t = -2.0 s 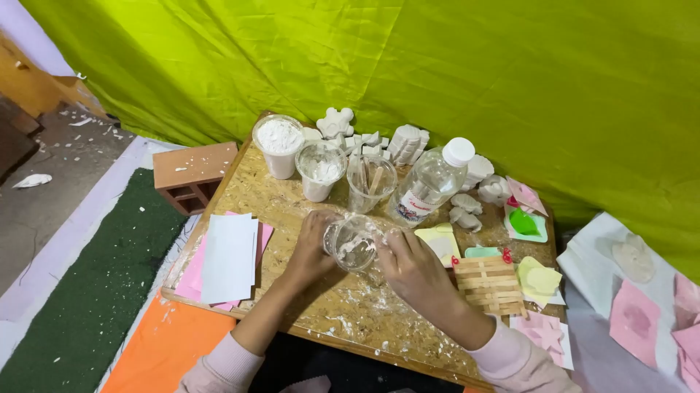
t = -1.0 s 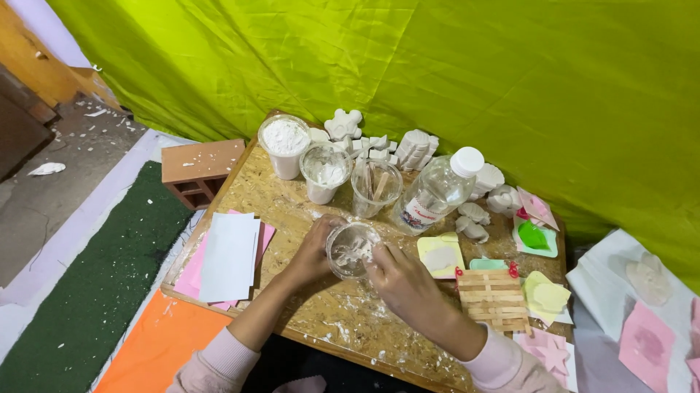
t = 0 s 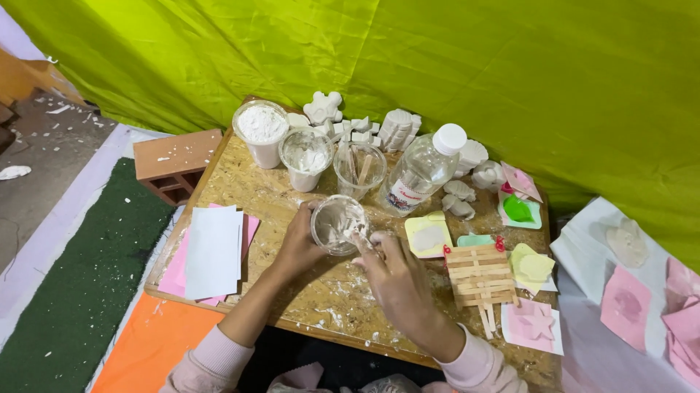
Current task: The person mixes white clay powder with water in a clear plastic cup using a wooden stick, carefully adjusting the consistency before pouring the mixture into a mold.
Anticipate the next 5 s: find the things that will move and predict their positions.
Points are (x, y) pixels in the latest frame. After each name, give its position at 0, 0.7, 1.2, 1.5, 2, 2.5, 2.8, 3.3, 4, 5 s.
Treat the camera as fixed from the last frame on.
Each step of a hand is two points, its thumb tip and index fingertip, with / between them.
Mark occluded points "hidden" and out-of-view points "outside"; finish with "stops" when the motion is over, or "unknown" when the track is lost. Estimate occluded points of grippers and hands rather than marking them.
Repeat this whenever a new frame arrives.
clear plastic mixing cup with white residue: (338, 225) (310, 206) stops
yellow square mold: (429, 236) (429, 236) (431, 238) (431, 237) (420, 242) (413, 249) (410, 252) (402, 252) (410, 249) (410, 249)
stack of white and pink paper sheets: (213, 252) (213, 252) (213, 252) (213, 252) (213, 252) (214, 253) (216, 254) (186, 249) (146, 249) (165, 248)
left hand: (343, 249)/(326, 206) (337, 248)/(286, 201) (289, 266)/(263, 246) (213, 256)/(200, 243) (209, 268)/(183, 248) (198, 261)/(179, 258) (217, 260)/(186, 257) (171, 260)/(157, 261) (118, 263)/(134, 256) (141, 261)/(136, 256)
right hand: (361, 256)/(357, 236) (455, 220)/(449, 224) (446, 218)/(450, 209) (443, 215)/(448, 207) (432, 218)/(438, 212) (426, 224)/(420, 223) (419, 230)/(414, 234) (412, 235)/(408, 234) (232, 255)/(250, 221) (240, 257)/(249, 237)

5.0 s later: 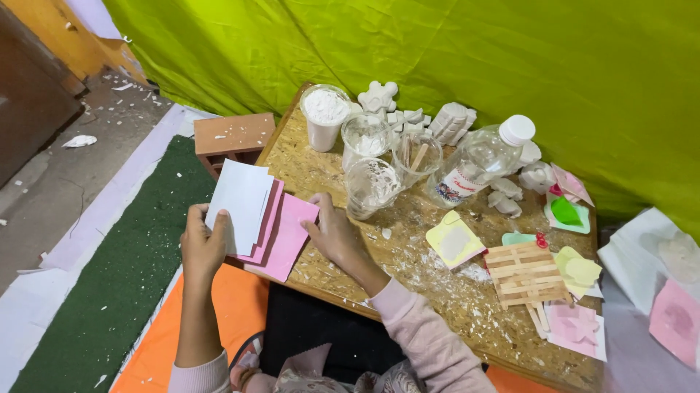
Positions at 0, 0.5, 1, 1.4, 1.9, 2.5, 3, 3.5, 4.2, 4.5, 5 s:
yellow square mold: (454, 240) (454, 240) (454, 240) (456, 242) (459, 251) (467, 250) (456, 251) (452, 256) (462, 254) (472, 259) (528, 316)
stack of white and pink paper sheets: (241, 206) (274, 216) stops
pink paper sheet: (284, 237) (373, 270) (404, 254) (423, 241) (434, 236) (467, 249) (460, 259) (461, 263) (480, 263) (493, 270) (560, 328)
woven popsicle-stick fan with red beads: (526, 274) (526, 274) (526, 274) (526, 274) (526, 274) (526, 274) (526, 274) (526, 274) (526, 274) (570, 282) outside
left hand: (222, 214)/(216, 210) (271, 216)/(261, 214) (387, 266)/(396, 255) (414, 260)/(414, 228) (427, 255)/(425, 224) (466, 258)/(450, 232) (417, 242)/(441, 242) (420, 251)/(444, 252) (453, 260)/(450, 257) (462, 268)/(457, 263) (527, 330)/(526, 320)
right hand: (304, 223)/(313, 206) (404, 253)/(407, 230) (499, 256)/(502, 241) (484, 250)/(481, 254) (493, 253)/(487, 252) (484, 239)/(484, 245) (498, 246)/(489, 236) (453, 280)/(470, 240) (561, 300)/(599, 293) (576, 305)/(582, 296) outside

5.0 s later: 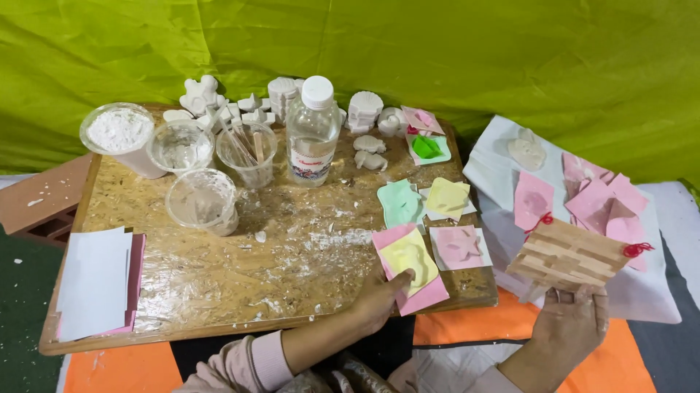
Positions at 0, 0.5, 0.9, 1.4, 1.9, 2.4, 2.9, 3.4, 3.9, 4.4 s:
yellow square mold: (408, 261) (418, 269) (413, 261) (414, 265) (419, 268) (414, 256) (414, 254) (399, 257) (381, 261) (381, 261)
pink paper sheet: (410, 271) (421, 276) (416, 268) (416, 270) (418, 286) (414, 263) (415, 263) (375, 268) stops
woven popsicle-stick fan with red beads: (569, 258) (471, 194) (434, 177) (453, 205) (403, 232) (456, 217) (520, 277) (413, 258) (366, 213) (288, 210)
left hand: (408, 275)/(408, 266) (416, 280)/(410, 261) (410, 268)/(399, 257) (413, 271)/(400, 260) (412, 270)/(403, 266) (415, 269)/(399, 248) (420, 270)/(389, 249) (367, 255)/(356, 230) (235, 237)/(198, 238) (248, 220)/(201, 192)
right hand: (584, 288)/(589, 283) (482, 209)/(480, 212) (453, 193)/(439, 196) (458, 174)/(446, 179) (404, 198)/(424, 190) (451, 173)/(448, 170) (532, 218)/(496, 199) (449, 206)/(433, 210) (399, 202)/(405, 204) (363, 208)/(361, 193)

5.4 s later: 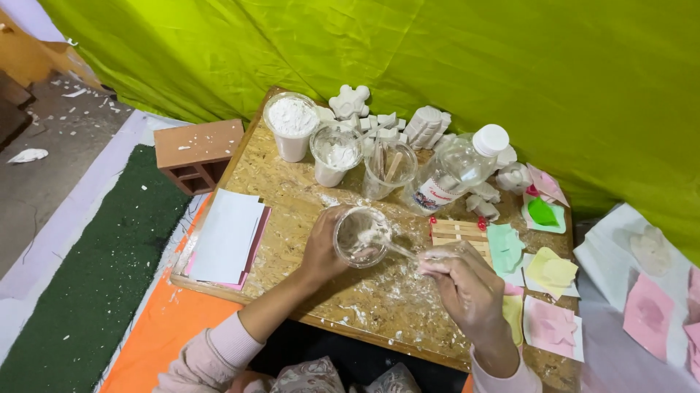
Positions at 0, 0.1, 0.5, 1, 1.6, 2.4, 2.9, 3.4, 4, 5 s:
clear plastic mixing cup with white residue: (362, 237) (362, 238) (362, 248) (360, 251) (356, 240) (344, 223) (346, 222) (337, 216) stops
clear plastic spoon: (394, 247) (390, 255) (382, 255) (376, 254) (388, 245) (391, 213) (386, 212) (411, 156) (390, 156) (345, 144)
left hand: (371, 247)/(352, 206) (370, 248)/(352, 207) (373, 262)/(357, 215) (375, 262)/(360, 218) (371, 254)/(353, 208) (366, 252)/(339, 199) (363, 251)/(339, 200) (362, 242)/(331, 190) (359, 243)/(325, 190) (341, 175)/(315, 144)
right hand: (421, 270)/(416, 265) (419, 272)/(413, 268) (400, 263)/(397, 258) (388, 257)/(387, 253) (402, 256)/(401, 247) (419, 209)/(418, 207) (422, 214)/(410, 219) (448, 145)/(445, 148) (394, 143)/(395, 142) (348, 136)/(350, 145)

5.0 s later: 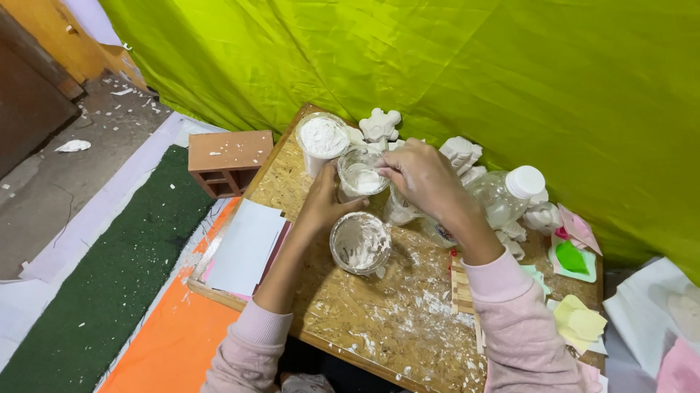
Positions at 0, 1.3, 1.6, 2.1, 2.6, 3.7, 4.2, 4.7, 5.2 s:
clear plastic mixing cup with white residue: (361, 243) (361, 243) (361, 243) (363, 247) (424, 291) (442, 304) stops
clear plastic spoon: (377, 175) (375, 189) (371, 197) (381, 201) (392, 237) (417, 270) (424, 261) (432, 251) (427, 252)
clear plastic cup partly filled with white powder: (362, 174) (358, 185) (357, 180) (354, 180) (358, 204) (385, 238) (385, 226) (401, 229) (398, 228)
left hand: (369, 203)/(347, 168) (369, 195)/(351, 163) (370, 197)/(346, 158) (372, 199)/(341, 157) (381, 222)/(350, 176) (401, 239)/(394, 211) (404, 231)/(418, 207) (415, 241)/(395, 198) (415, 242)/(393, 198)
right hand: (382, 166)/(382, 175) (389, 202)/(386, 197) (381, 209)/(383, 188) (344, 276)/(389, 219) (398, 327)/(450, 262) (425, 276)/(413, 266) (438, 258)/(423, 245) (462, 255)/(444, 244) (461, 261)/(444, 250)

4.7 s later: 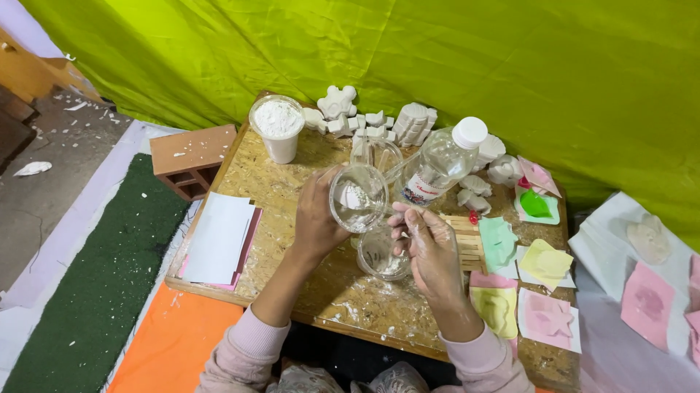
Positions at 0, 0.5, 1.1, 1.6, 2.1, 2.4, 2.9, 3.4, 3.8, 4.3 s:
clear plastic spoon: (377, 210) (375, 212) (411, 241) (405, 256) (379, 217) (353, 221) (346, 222) (351, 217) (352, 221) (366, 206)
clear plastic cup partly filled with white powder: (357, 198) (354, 198) (328, 189) (333, 196) (347, 210) (345, 209) (344, 211) (344, 209) (346, 200) (351, 192)
left hand: (370, 207)/(343, 168) (371, 208)/(341, 168) (350, 198)/(313, 161) (354, 206)/(319, 165) (364, 218)/(337, 181) (362, 218)/(335, 182) (359, 218)/(334, 180) (352, 203)/(334, 178) (361, 200)/(350, 172) (348, 205)/(356, 161)
right hand: (411, 212)/(396, 205) (413, 218)/(397, 211) (450, 257)/(437, 247) (428, 281)/(420, 264) (423, 239)/(408, 229) (374, 248)/(367, 240) (360, 233)/(358, 230) (371, 231)/(365, 225) (372, 238)/(360, 230) (390, 212)/(374, 202)

